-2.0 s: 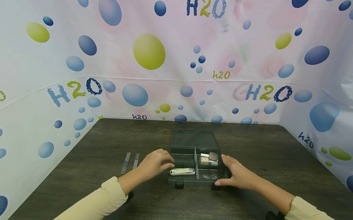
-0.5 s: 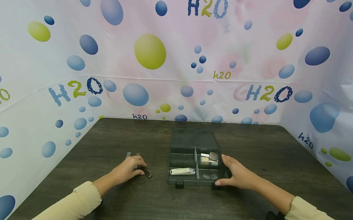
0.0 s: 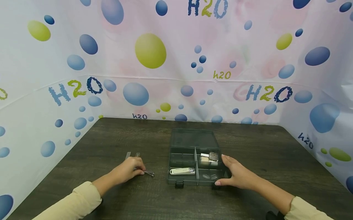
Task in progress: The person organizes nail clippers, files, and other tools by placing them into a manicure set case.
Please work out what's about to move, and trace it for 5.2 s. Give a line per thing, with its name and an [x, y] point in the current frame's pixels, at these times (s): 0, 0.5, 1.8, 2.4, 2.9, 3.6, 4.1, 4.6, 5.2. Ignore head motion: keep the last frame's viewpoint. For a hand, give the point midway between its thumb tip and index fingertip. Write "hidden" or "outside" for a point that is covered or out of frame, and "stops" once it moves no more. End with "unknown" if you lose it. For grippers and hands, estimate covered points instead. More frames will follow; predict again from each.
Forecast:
small silver nail clipper: [148, 173] [148, 172] [171, 168] [186, 171] [186, 176] [184, 179] stops
left hand: [145, 173] [144, 173] [166, 170] [180, 175] [181, 178] [180, 177] [177, 160] [157, 153] [138, 164]

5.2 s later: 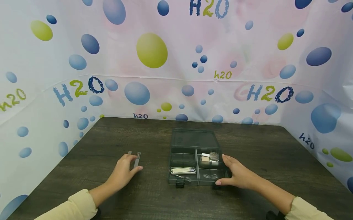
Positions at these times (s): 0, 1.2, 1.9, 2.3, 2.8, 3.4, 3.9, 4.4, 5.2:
translucent glass nail file: [137, 161] [141, 162] [146, 163] [146, 161] [148, 158] [161, 152] [172, 149] [179, 151] [184, 153]
left hand: [139, 164] [134, 171] [136, 169] [136, 165] [138, 163] [151, 157] [162, 153] [170, 152] [173, 153]

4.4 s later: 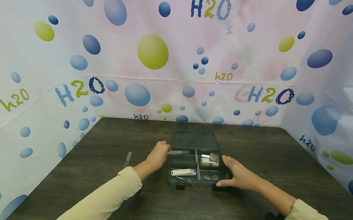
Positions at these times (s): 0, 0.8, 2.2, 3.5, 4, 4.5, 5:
left hand: [170, 153] [174, 154] [174, 150] [133, 159] [126, 167] [122, 171] [122, 172]

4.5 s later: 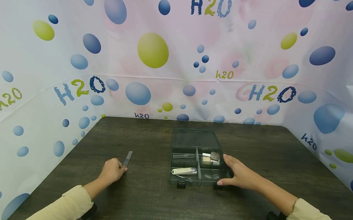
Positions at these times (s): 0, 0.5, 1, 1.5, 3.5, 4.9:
translucent glass nail file: [127, 160] [133, 161] [135, 161] [138, 161] [181, 152] hidden
left hand: [123, 170] [122, 171] [124, 166] [127, 165] [170, 153] unknown

